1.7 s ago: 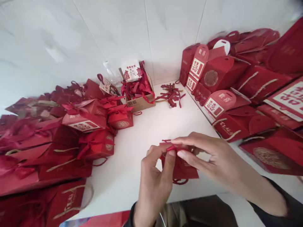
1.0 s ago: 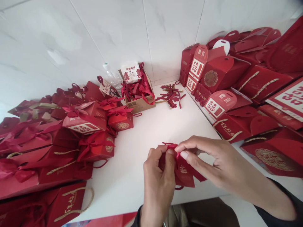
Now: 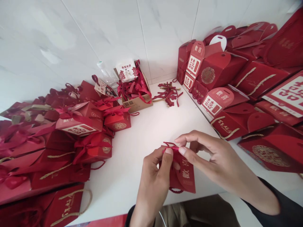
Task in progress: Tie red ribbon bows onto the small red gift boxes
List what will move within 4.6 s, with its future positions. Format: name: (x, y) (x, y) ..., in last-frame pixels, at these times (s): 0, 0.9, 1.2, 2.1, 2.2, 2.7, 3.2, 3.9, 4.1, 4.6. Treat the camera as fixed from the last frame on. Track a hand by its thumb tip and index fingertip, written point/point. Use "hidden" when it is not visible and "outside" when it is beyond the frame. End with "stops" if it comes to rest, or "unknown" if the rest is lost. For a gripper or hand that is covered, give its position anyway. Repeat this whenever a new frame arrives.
red gift box with gold characters: (181, 172) (182, 180) (182, 180) (183, 181) (183, 182) (181, 181) (186, 180) stops
red satin ribbon: (174, 150) (176, 164) (181, 159) (177, 157) (177, 158) (174, 160) (176, 158) (178, 159) (178, 158) (180, 161)
left hand: (173, 146)/(178, 167) (177, 148)/(184, 153) (180, 152)/(189, 158) (183, 159)/(188, 154) (178, 155)/(187, 156) (163, 159)/(169, 149) (169, 156)/(174, 154) (179, 156)/(187, 159) (177, 152)/(185, 152) (179, 156)/(187, 154)
right hand: (179, 147)/(175, 146) (181, 161)/(178, 161) (184, 151)/(184, 153) (180, 152)/(177, 154) (181, 153)/(177, 155) (179, 162)/(177, 156) (186, 157)/(185, 160) (183, 158)/(181, 159) (185, 163)/(182, 163) (187, 166)/(187, 164)

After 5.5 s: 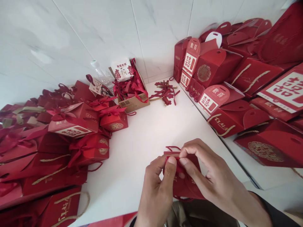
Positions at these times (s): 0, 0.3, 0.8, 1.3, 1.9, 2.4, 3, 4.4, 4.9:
left hand: (177, 154)/(184, 157) (174, 152)/(186, 154) (180, 162)/(183, 157) (175, 167)/(180, 155) (171, 167)/(177, 160) (167, 169)/(169, 165) (169, 166)/(173, 166) (166, 175)/(169, 172) (166, 174)/(169, 180)
right hand: (184, 157)/(184, 162) (184, 166)/(181, 169) (186, 166)/(183, 168) (186, 163)/(182, 159) (185, 165)/(174, 158) (188, 161)/(185, 165) (188, 159)/(186, 165) (197, 161)/(193, 159) (196, 155)/(196, 157)

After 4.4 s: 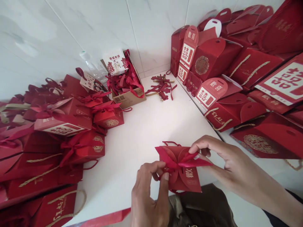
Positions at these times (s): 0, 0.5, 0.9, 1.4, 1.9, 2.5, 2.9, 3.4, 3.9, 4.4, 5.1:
left hand: (162, 171)/(165, 169) (162, 171)/(165, 177) (155, 167)/(157, 174) (150, 166)/(153, 175) (166, 179)/(171, 179) (150, 191)/(154, 203) (135, 184)/(147, 189) (160, 169)/(165, 170) (162, 169)/(168, 170) (160, 171)/(167, 172) (159, 172)/(163, 176)
right hand: (194, 156)/(189, 155) (192, 151)/(192, 153) (194, 151)/(191, 153) (195, 150)/(193, 152) (184, 155)/(184, 158) (202, 138)/(206, 142) (207, 138)/(210, 133) (186, 170)/(183, 174) (174, 167)/(169, 167) (176, 163)/(177, 167) (187, 153)/(188, 158)

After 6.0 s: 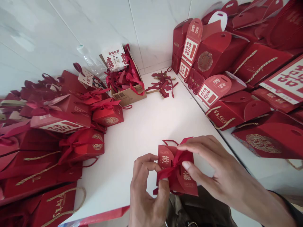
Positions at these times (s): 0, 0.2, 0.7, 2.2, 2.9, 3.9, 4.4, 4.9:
red gift box with gold characters: (177, 170) (177, 170) (176, 171) (178, 173) (178, 173) (176, 174) (175, 176) (177, 177)
red satin ribbon: (174, 165) (175, 165) (174, 166) (174, 173) (174, 168) (173, 169) (173, 178) (174, 172)
left hand: (159, 174)/(163, 173) (161, 172)/(164, 172) (157, 173)/(159, 177) (153, 190)/(153, 177) unknown
right hand: (185, 162)/(178, 152) (192, 155)/(189, 156) (195, 154)/(193, 157) (183, 151)/(175, 140) (188, 142)/(185, 145) (191, 158)/(195, 162) (179, 169)/(174, 166) unknown

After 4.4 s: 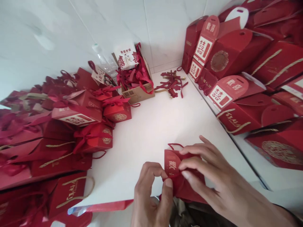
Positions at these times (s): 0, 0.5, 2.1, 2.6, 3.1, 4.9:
red gift box with gold characters: (182, 175) (184, 176) hidden (117, 129) stops
red satin ribbon: (180, 177) (180, 172) hidden (115, 125) stops
plain dark red gift box: outside outside outside outside (231, 65) (152, 137)
left hand: (166, 174)/(169, 183) (161, 186)/(155, 161) unknown

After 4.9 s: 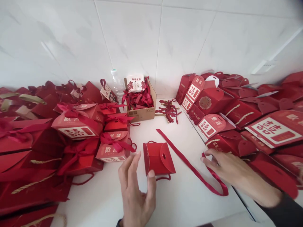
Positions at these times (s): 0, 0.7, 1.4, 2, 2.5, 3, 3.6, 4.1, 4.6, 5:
plain dark red gift box: (159, 159) (168, 165) (172, 172) (172, 172) (171, 171) (170, 175) (176, 179) (172, 181) (172, 181) (174, 180)
long red satin ribbon: hidden (202, 179) (192, 177) (191, 177) (189, 175) (176, 144) (183, 146) (181, 143) stops
left hand: (147, 171)/(141, 154) (162, 168)/(168, 156) (167, 170)/(173, 161) (170, 171)/(175, 165) (169, 169)/(175, 172) (152, 174)/(161, 178) (149, 179)/(158, 184) (153, 174)/(149, 169) (157, 175)/(155, 171) (154, 175)/(153, 166)

